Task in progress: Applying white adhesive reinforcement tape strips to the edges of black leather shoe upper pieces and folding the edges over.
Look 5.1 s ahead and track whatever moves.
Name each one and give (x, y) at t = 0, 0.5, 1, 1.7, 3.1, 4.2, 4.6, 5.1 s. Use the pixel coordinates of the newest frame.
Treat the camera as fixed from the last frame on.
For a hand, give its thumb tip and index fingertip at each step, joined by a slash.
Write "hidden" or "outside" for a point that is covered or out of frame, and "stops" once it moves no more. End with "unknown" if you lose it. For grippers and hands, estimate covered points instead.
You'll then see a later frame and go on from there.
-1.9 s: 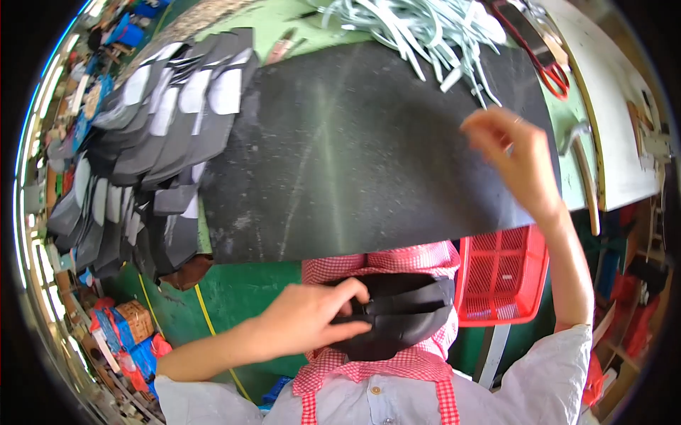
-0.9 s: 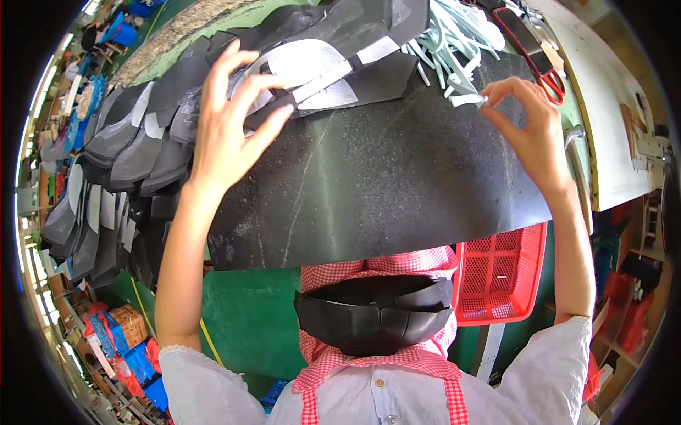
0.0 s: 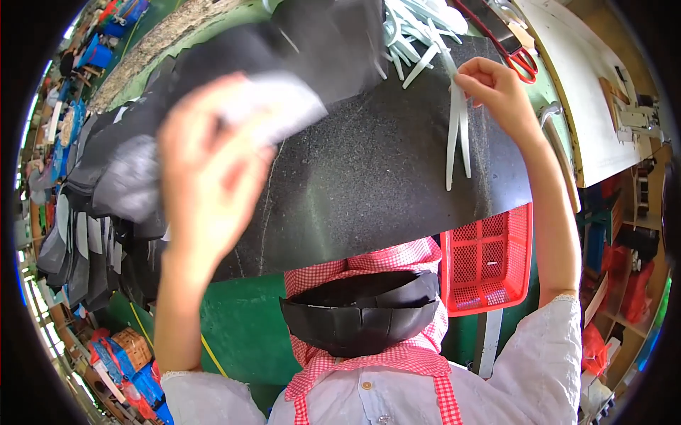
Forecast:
black leather shoe upper piece: (261, 98) (276, 144) (276, 144) (347, 216) (352, 214) (358, 214) (367, 209) (364, 214)
white reinforcement tape strip: (455, 112) (389, 180) (385, 188) (392, 223) (361, 218) (365, 215) (365, 206) (336, 201)
white reinforcement tape strip: (465, 122) (388, 169) (433, 111) stops
left hand: (263, 146)/(262, 106) (375, 153)/(380, 134) (394, 199)/(395, 191) (318, 287)/(325, 249) (322, 276)/(317, 234) (368, 270)/(376, 243) (323, 212)/(351, 163) (325, 247)/(338, 203)
right hand: (454, 77)/(452, 78) (394, 163)/(379, 159) (378, 164)/(365, 141) (388, 229)/(394, 219) (371, 217)/(381, 203) (416, 200)/(408, 159) (409, 207)/(379, 177) (421, 247)/(390, 208)

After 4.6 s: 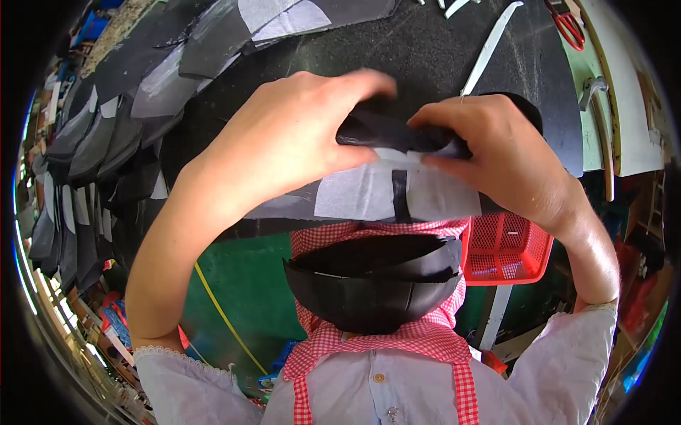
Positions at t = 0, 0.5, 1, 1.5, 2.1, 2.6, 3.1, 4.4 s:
black leather shoe upper piece: (396, 159) (389, 159) (371, 148) (365, 158) (375, 160) (370, 140) (388, 152) (373, 165)
white reinforcement tape strip: (396, 155) (360, 146) (322, 138) hidden hidden hidden hidden hidden
left hand: (341, 160)/(381, 100) (342, 204)/(362, 149) (264, 157)/(289, 111) (227, 138)/(264, 134) (339, 238)/(352, 178) (451, 144)/(453, 129) (434, 178)/(478, 149) (340, 173)/(358, 126)
right hand: (449, 162)/(416, 120) (460, 213)/(428, 160) (371, 144)/(341, 119) (352, 201)/(319, 152) (480, 194)/(436, 145) (537, 129)/(512, 111) (532, 159)/(508, 143) (392, 199)/(390, 161)

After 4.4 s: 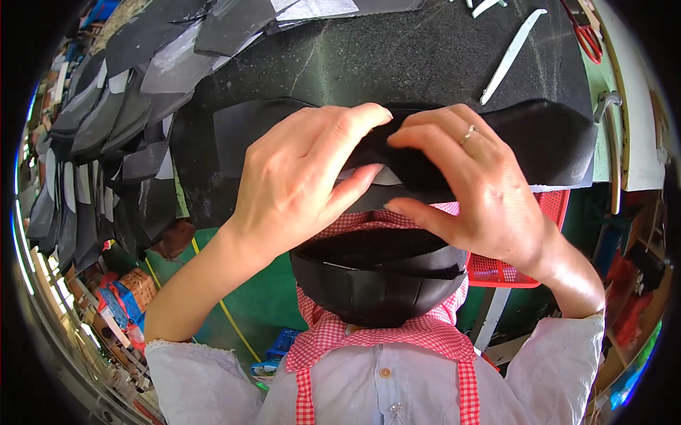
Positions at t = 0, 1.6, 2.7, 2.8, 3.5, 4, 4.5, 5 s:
black leather shoe upper piece: (396, 154) (360, 168) (386, 296) (385, 305) stops
black leather shoe upper piece: (266, 11) (266, 11) (266, 11) (266, 11) outside (401, 153) (396, 155) (412, 156)
white reinforcement tape strip: (512, 54) (512, 54) (512, 54) (512, 54) (552, 166) (391, 197) (391, 167) (423, 152)
left hand: (356, 161)/(381, 114) (323, 200)/(323, 190) (338, 292)/(361, 269) (328, 195)/(342, 166) unknown
right hand: (408, 191)/(410, 153) (380, 162)/(374, 156) (506, 133)/(493, 102) (512, 90)/(503, 61) (563, 169)/(548, 158) (400, 197)/(411, 189) (381, 168)/(398, 140) (483, 148)/(490, 134)

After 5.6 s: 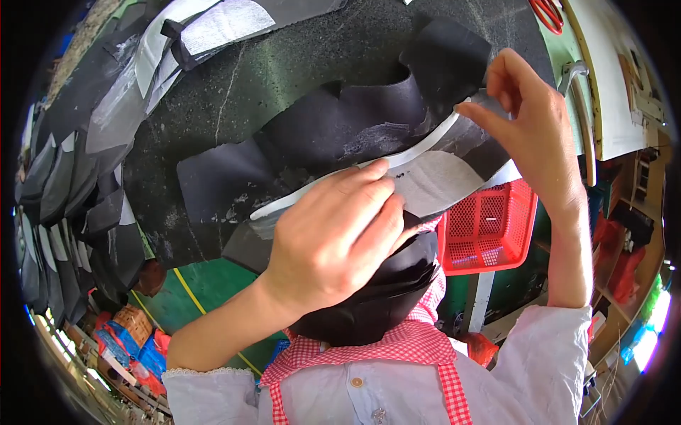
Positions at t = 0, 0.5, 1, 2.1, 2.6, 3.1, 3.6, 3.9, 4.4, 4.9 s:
black leather shoe upper piece: (367, 159) (366, 161) (365, 174) (355, 176) (341, 154) (348, 164) (354, 179) (345, 164) (369, 301) (347, 305)
left hand: (387, 232)/(401, 195) (326, 181)/(344, 114) (310, 226)/(336, 169) (286, 264)/(274, 188) (447, 212)/(461, 138) (421, 187)/(438, 163) (374, 236)/(403, 200) (320, 207)/(382, 147) (342, 324)/(338, 312) (210, 21)/outside
right hand: (480, 117)/(494, 90) (419, 153)/(387, 117) (440, 219)/(409, 178) (422, 207)/(388, 180) (512, 168)/(484, 135) (496, 160)/(486, 147) (484, 223)/(473, 190) (425, 228)/(401, 183) (451, 30)/(437, 10) (463, 89)/(461, 76)

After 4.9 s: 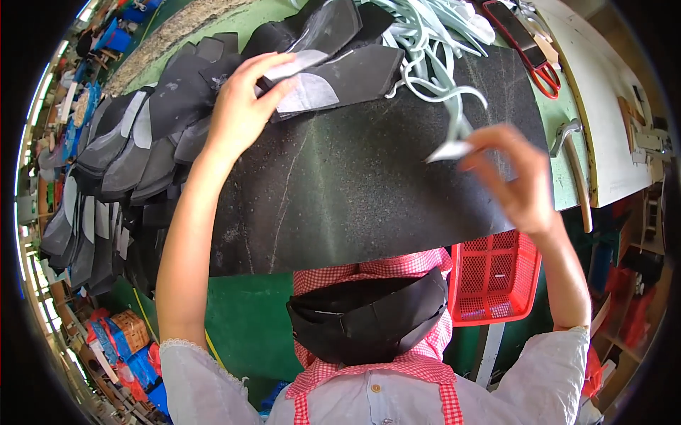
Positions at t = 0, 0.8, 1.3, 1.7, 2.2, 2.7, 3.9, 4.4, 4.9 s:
black leather shoe upper piece: (285, 64) (285, 64) (285, 64) (285, 64) (285, 64) (328, 88) (377, 222) (392, 221) (389, 219)
white reinforcement tape strip: (455, 127) (623, 123) (572, 53) (605, 82) (601, 103) (601, 154) (397, 225) stops
left hand: (286, 80)/(288, 57) (531, 73)/(509, 67) (544, 125)/(550, 56) (528, 46)/(518, 73) (416, 55)/(404, 8) (373, 158)/(368, 92) (348, 277)/(341, 233) (401, 277)/(424, 237) (396, 277)/(397, 256)

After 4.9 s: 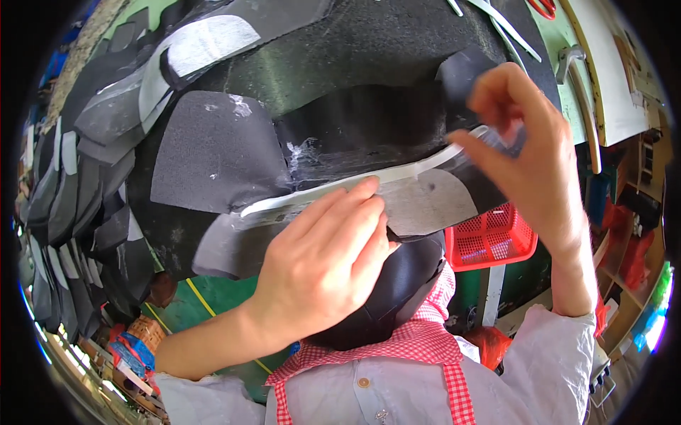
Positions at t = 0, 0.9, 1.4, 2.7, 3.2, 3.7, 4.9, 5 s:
black leather shoe upper piece: (356, 175) (369, 174) (356, 170) (327, 167) (332, 161) (339, 171) (360, 329) (360, 329)
white reinforcement tape strip: (505, 27) (505, 27) (505, 27) (505, 27) (505, 27) (505, 27) outside outside
left hand: (377, 248)/(373, 224) (329, 224)/(346, 169) (222, 175)/(246, 136) (434, 231)/(442, 121) (410, 167)/(416, 145) (388, 222)/(413, 185) (229, 107)/(224, 54) (211, 58)/(204, 14)
right hand: (465, 142)/(465, 88) (451, 231)/(416, 183) (350, 175)/(293, 143) (505, 195)/(462, 121) (479, 153)/(468, 131) (460, 236)/(439, 191) outside outside

